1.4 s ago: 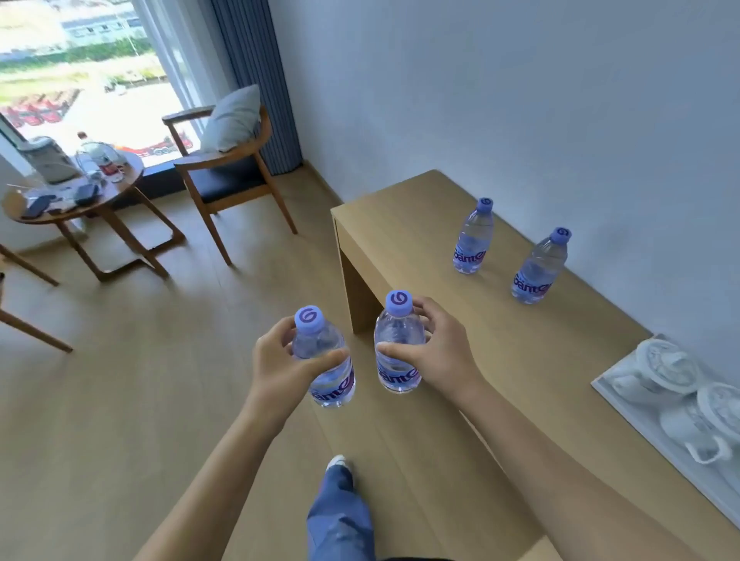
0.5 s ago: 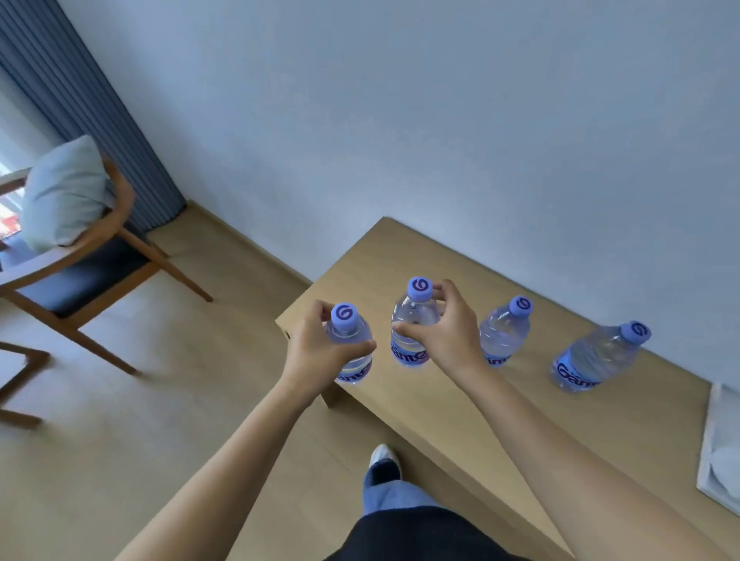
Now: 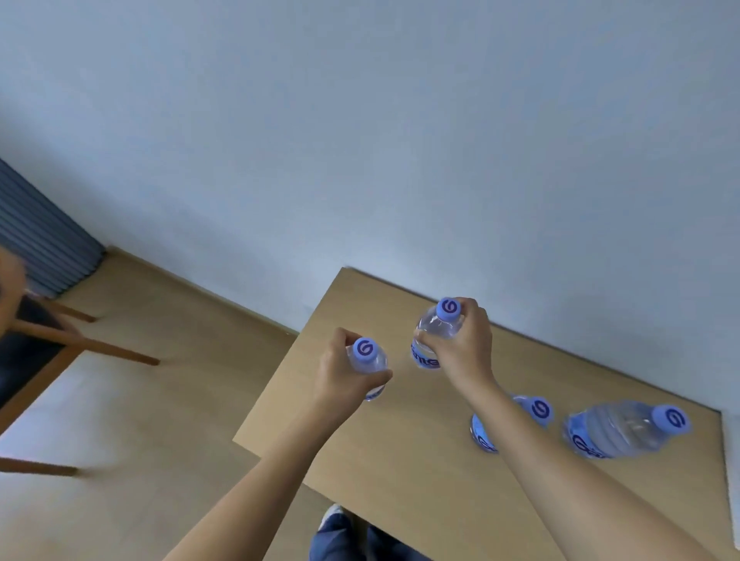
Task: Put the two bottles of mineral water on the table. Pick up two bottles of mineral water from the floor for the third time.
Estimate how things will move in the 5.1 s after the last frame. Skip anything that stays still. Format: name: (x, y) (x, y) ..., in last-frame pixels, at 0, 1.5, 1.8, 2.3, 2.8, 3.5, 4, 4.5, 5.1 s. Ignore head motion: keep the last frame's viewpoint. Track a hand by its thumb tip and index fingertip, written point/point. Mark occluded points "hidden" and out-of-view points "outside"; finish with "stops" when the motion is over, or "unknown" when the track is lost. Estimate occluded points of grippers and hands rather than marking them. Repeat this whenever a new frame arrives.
clear water bottle with blue cap: (368, 368) (369, 352) (369, 352) hidden hidden hidden hidden hidden hidden
left hand: (389, 377)/(364, 350) outside outside unknown
right hand: (421, 333)/(434, 320) outside outside unknown

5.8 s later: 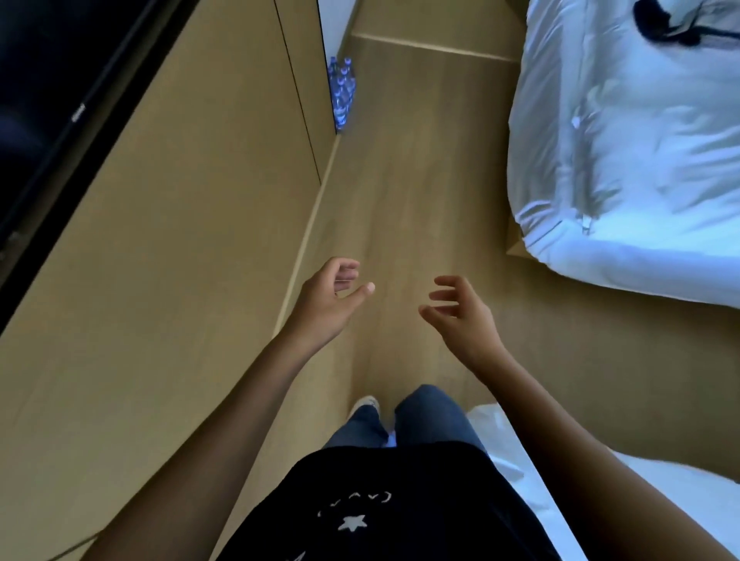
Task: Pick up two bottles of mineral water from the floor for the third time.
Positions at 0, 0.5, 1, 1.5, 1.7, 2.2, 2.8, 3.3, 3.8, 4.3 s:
left hand: (373, 284)/(362, 266) (436, 74)/(423, 68) outside outside outside outside outside outside (356, 64)/(345, 67) (352, 75)/(341, 77)
right hand: (420, 304)/(433, 280) (482, 87)/(490, 73) outside outside outside outside outside outside (361, 61)/(352, 57) (354, 77)/(345, 69)

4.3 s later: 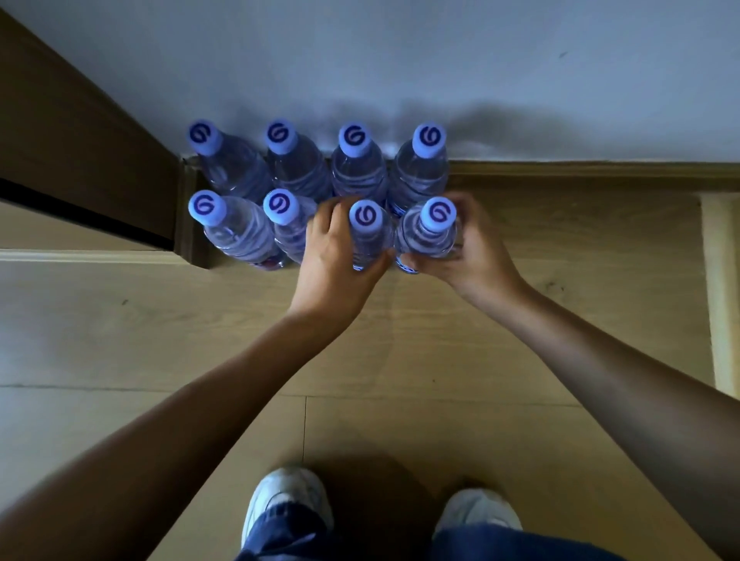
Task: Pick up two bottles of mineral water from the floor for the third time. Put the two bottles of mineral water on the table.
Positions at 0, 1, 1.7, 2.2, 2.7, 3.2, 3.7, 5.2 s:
clear water bottle with blue cap: (367, 234) (377, 263) hidden hidden hidden hidden hidden hidden
clear water bottle with blue cap: (425, 232) (454, 255) hidden hidden hidden hidden hidden hidden
left hand: (391, 252)/(363, 205) (414, 267)/(394, 222) unknown
right hand: (401, 261)/(432, 207) (431, 267)/(452, 218) unknown

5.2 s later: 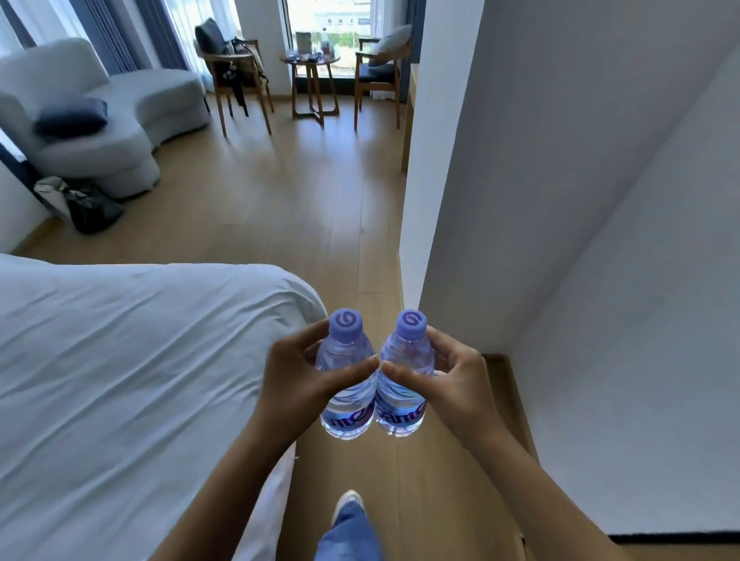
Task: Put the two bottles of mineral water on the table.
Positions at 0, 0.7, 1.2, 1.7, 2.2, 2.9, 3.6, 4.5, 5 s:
clear water bottle with blue cap: (346, 375) (326, 139) (327, 83) (330, 47) (355, 25) (382, 10) (423, 26) (440, 42) (437, 42)
clear water bottle with blue cap: (405, 374) (358, 164) (352, 109) (352, 71) (371, 46) (395, 29) (436, 40) (447, 61) (447, 61)
left hand: (380, 367)/(364, 330) (340, 134)/(336, 118) (336, 76)/(333, 71) (339, 44)/(337, 38) (362, 20)/(361, 19) (388, 10)/(389, 4) (427, 28)/(427, 23) (440, 45)/(442, 41) (440, 37)/(446, 33)
right hand: (386, 368)/(399, 330) (345, 143)/(352, 136) (342, 90)/(349, 86) (342, 52)/(350, 52) (364, 30)/(369, 29) (389, 15)/(396, 13) (431, 28)/(438, 24) (443, 50)/(451, 46) (443, 41)/(457, 38)

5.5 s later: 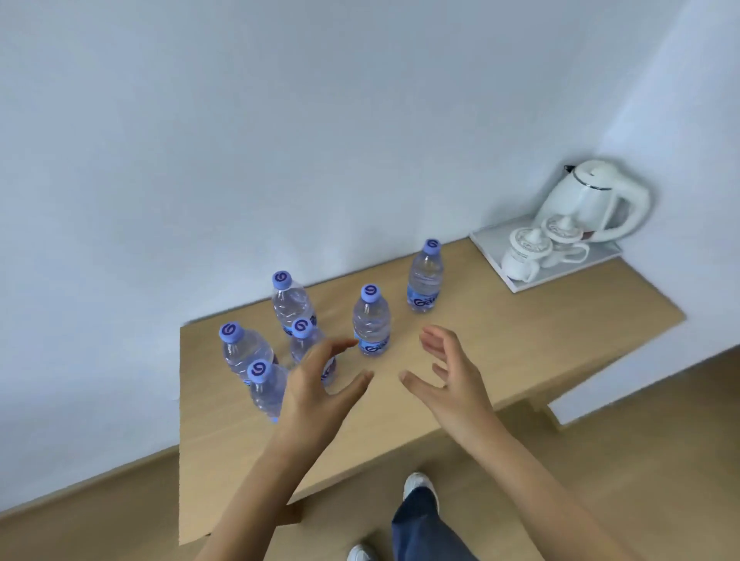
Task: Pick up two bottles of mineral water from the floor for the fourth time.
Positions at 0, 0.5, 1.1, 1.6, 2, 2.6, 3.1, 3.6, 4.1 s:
left hand: (370, 374)/(362, 345) (690, 418)/(689, 383) outside outside outside outside outside outside outside
right hand: (398, 374)/(417, 330) (723, 424)/outside outside outside outside outside outside outside outside

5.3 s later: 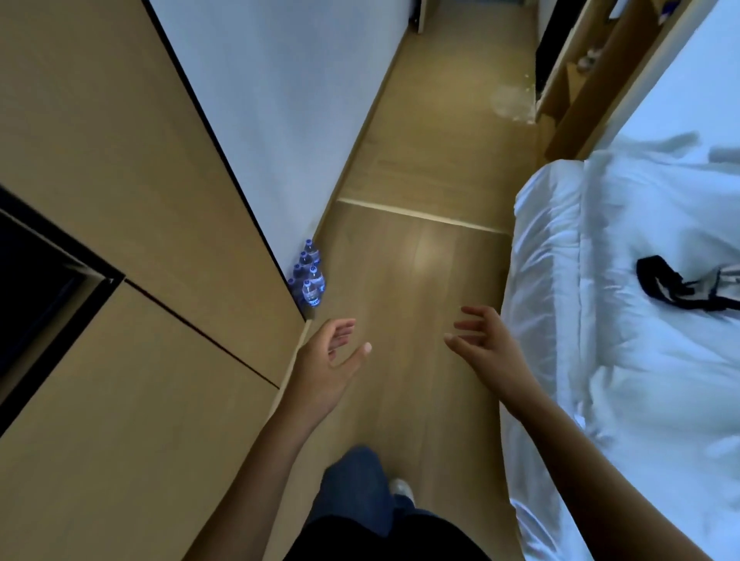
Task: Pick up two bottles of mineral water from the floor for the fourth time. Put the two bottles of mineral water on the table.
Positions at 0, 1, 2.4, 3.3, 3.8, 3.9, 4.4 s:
clear water bottle with blue cap: (311, 294) (311, 294) (311, 294) (318, 287) (301, 239) (298, 223) (297, 159)
clear water bottle with blue cap: (316, 279) (316, 279) (316, 279) (321, 270) (308, 216) (305, 200) (298, 120)
left hand: (371, 345)/(362, 321) (303, 147)/(293, 142) (315, 274)/(306, 275) (322, 277)/(312, 278) (302, 228)/(293, 229) (298, 209)/(289, 210) (289, 126)/(276, 133)
right hand: (444, 333)/(458, 309) (336, 140)/(334, 134) (323, 266)/(313, 260) (324, 276)/(315, 267) (307, 217)/(299, 213) (304, 201)/(295, 196) (296, 114)/(279, 113)

